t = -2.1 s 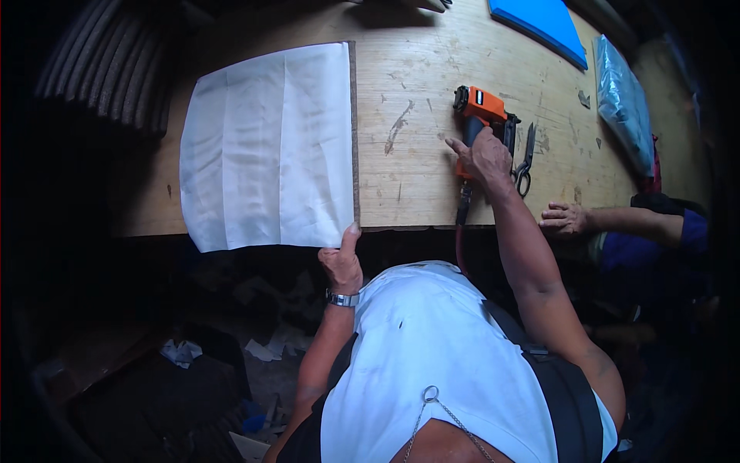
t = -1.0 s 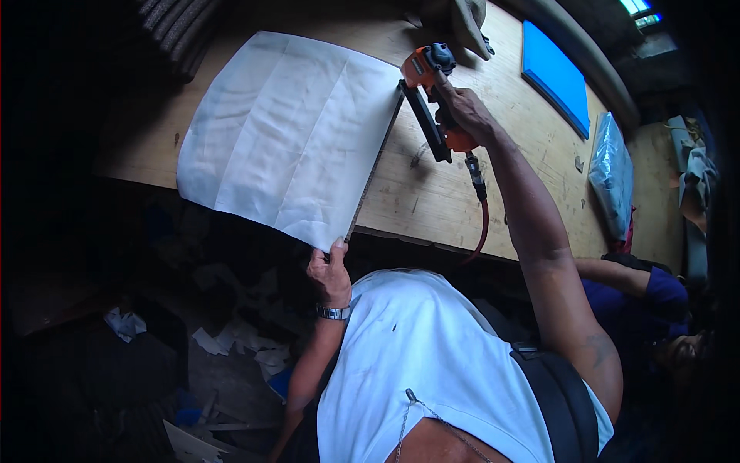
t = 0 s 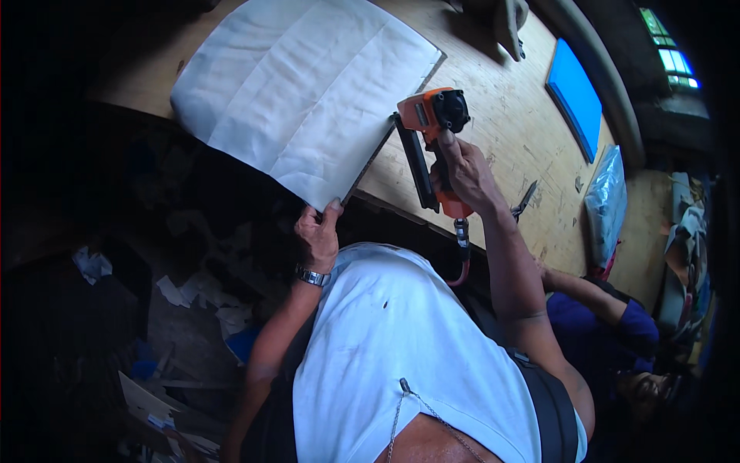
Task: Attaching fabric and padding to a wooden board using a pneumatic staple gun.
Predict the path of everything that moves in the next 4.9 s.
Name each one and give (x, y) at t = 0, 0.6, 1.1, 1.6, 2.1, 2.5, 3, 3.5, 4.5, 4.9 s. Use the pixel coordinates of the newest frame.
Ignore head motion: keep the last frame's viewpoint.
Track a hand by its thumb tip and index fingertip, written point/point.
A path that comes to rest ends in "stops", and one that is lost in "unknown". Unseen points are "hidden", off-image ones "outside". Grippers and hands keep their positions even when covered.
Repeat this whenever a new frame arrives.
board covered with white fabric: (310, 93) (308, 99) (303, 87) (314, 76) (318, 71) (317, 70) (322, 67) (317, 70) (304, 87) (305, 88)
orange pneumatic staple gun: (436, 148) (418, 195) (449, 167) (475, 162) (475, 162) (475, 162) (475, 162) (470, 155) (427, 213) (431, 207)
left hand: (335, 201)/(334, 197) (344, 199)/(343, 197) (367, 191)/(362, 193) (353, 188)/(351, 196) (351, 217)/(350, 207) (344, 145)/(359, 139) (360, 183)/(373, 163) (356, 183)/(370, 169) (349, 200)/(365, 186) (349, 201)/(355, 195)
right hand: (447, 129)/(432, 153) (429, 188)/(417, 202) (438, 182)/(449, 169) (387, 163)/(382, 176) (366, 174)/(364, 179) (378, 156)/(378, 153) (374, 182)/(374, 173) (450, 175)/(481, 152) (420, 231)/(423, 230) (422, 224)/(426, 223)

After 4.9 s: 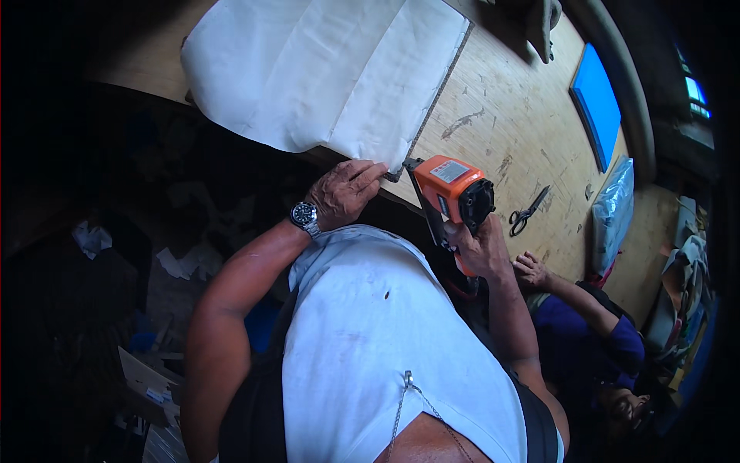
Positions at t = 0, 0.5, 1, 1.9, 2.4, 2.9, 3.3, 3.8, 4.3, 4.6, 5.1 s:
board covered with white fabric: (330, 67) (330, 47) (351, 52) (344, 63) (345, 60) (353, 59) (349, 57) (346, 47) (348, 47) (351, 51) (334, 76)
orange pneumatic staple gun: (453, 206) (487, 197) (502, 149) (514, 156) stops
left hand: (368, 188)/(375, 183) (297, 42)/(277, 21) (282, 117)/(266, 129) (285, 197)/(296, 194) (263, 92)/(266, 92) (319, 158)/(334, 166) (272, 117)/(280, 132) (294, 162)/(286, 168) (285, 147)/(269, 160) (267, 149)/(250, 160) (222, 55)/(209, 59)
right hand: (443, 221)/(445, 219) (480, 207)/(482, 199) (487, 167)/(508, 140) (315, 209)/(305, 208) (324, 195)/(327, 198) (333, 201)/(338, 185) (304, 190)/(315, 163) (300, 179)/(299, 170) (321, 195)/(314, 187) (449, 58)/(471, 42) (376, 163)/(392, 162)

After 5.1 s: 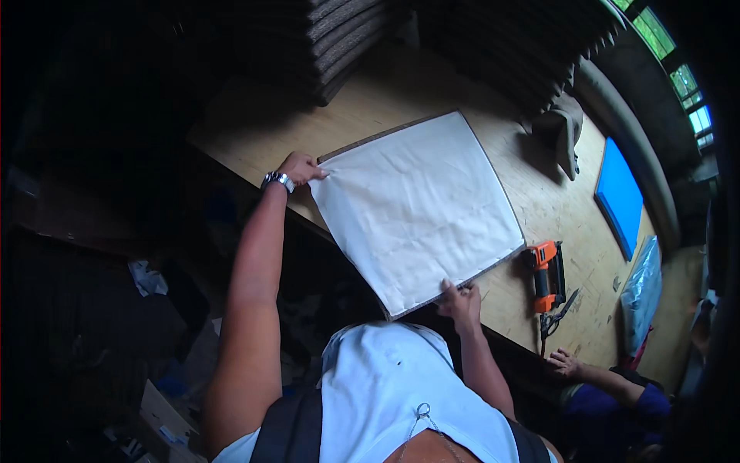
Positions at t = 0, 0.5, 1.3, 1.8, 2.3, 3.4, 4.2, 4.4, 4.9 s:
board covered with white fabric: (416, 211) (424, 216) (411, 214) (412, 214) (417, 212) (414, 195) (412, 206) stops
left hand: (327, 175)/(314, 174) (334, 166)/(325, 166) (329, 161)/(325, 165) (325, 160)/(319, 167) (321, 160)/(317, 167) (383, 298)/(385, 302) (342, 165)/(326, 172) (334, 163)/(327, 172) (324, 161)/(314, 167)
right hand: (444, 283)/(455, 281) (405, 187)/(407, 172) (343, 157)/(344, 154) (343, 160)/(343, 158) (340, 163)/(346, 160) (334, 141)/(331, 142) (324, 155)/(325, 156) (322, 154)/(321, 154) (426, 131)/(421, 122)

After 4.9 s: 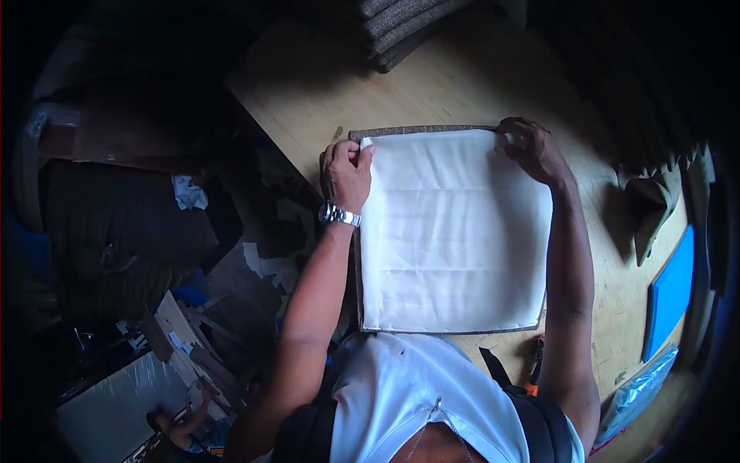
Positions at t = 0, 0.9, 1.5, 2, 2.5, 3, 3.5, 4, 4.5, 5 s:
board covered with white fabric: (453, 229) (458, 223) (453, 226) (454, 223) (456, 224) (452, 216) (442, 205) (454, 216) (450, 220) (448, 220)
orange pneumatic staple gun: (536, 368) (536, 368) (536, 368) (536, 368) (549, 360) (557, 354) (555, 347) (597, 304) (574, 174) (564, 157)
left hand: (370, 144)/(356, 149) (354, 140)/(350, 141) (363, 144)/(353, 149) (361, 145)/(355, 144) (362, 140)/(364, 133) (339, 131)/(338, 128) (338, 115)/(338, 112) (363, 113)/(359, 106) stops
right hand: (503, 144)/(501, 128) (532, 205)/(553, 162) (406, 198)/(418, 143) (407, 202)/(415, 144) (392, 268)/(391, 217) (525, 361)/(559, 354) (537, 346)/(565, 340) (603, 295)/(596, 294) (617, 138)/(582, 161) (590, 116)/(569, 145)

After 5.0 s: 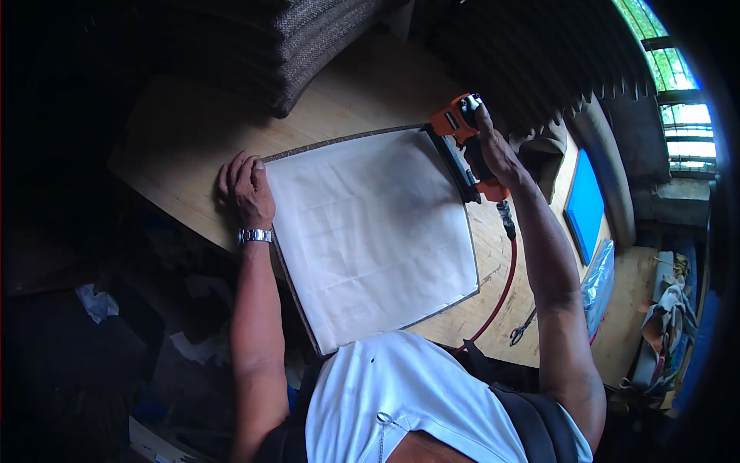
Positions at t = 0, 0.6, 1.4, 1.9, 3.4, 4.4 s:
board covered with white fabric: (372, 237) (369, 238) (359, 238) (357, 239) (372, 233) (406, 247)
orange pneumatic staple gun: (468, 148) (408, 156) (320, 179) (272, 188) (375, 297) (503, 310)
left hand: (257, 163)/(255, 156) (262, 164)/(258, 158) (270, 160)/(267, 155) (266, 161)/(263, 154) (292, 166)/(280, 145) (419, 270)/(428, 243)
right hand: (482, 107)/(460, 134) (439, 100)/(421, 139) (359, 102)/(359, 153) (313, 107)/(327, 163) (370, 301)/(385, 270) (464, 314)/(470, 291)

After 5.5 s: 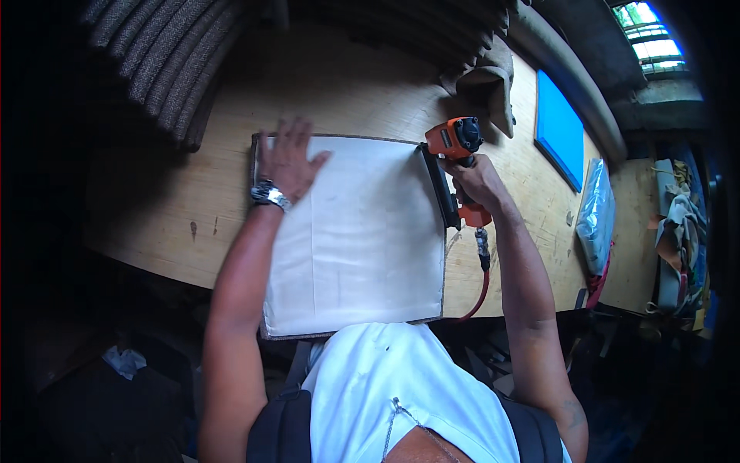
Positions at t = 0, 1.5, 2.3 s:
board covered with white fabric: (353, 234) (335, 236) (345, 236)
orange pneumatic staple gun: (456, 169) (362, 155) (305, 148)
left hand: (326, 151)/(308, 119) (247, 117)/(269, 121) (233, 125)/(253, 115)
right hand: (440, 162)/(448, 173) (336, 147)/(361, 162) (284, 154)/(302, 153)

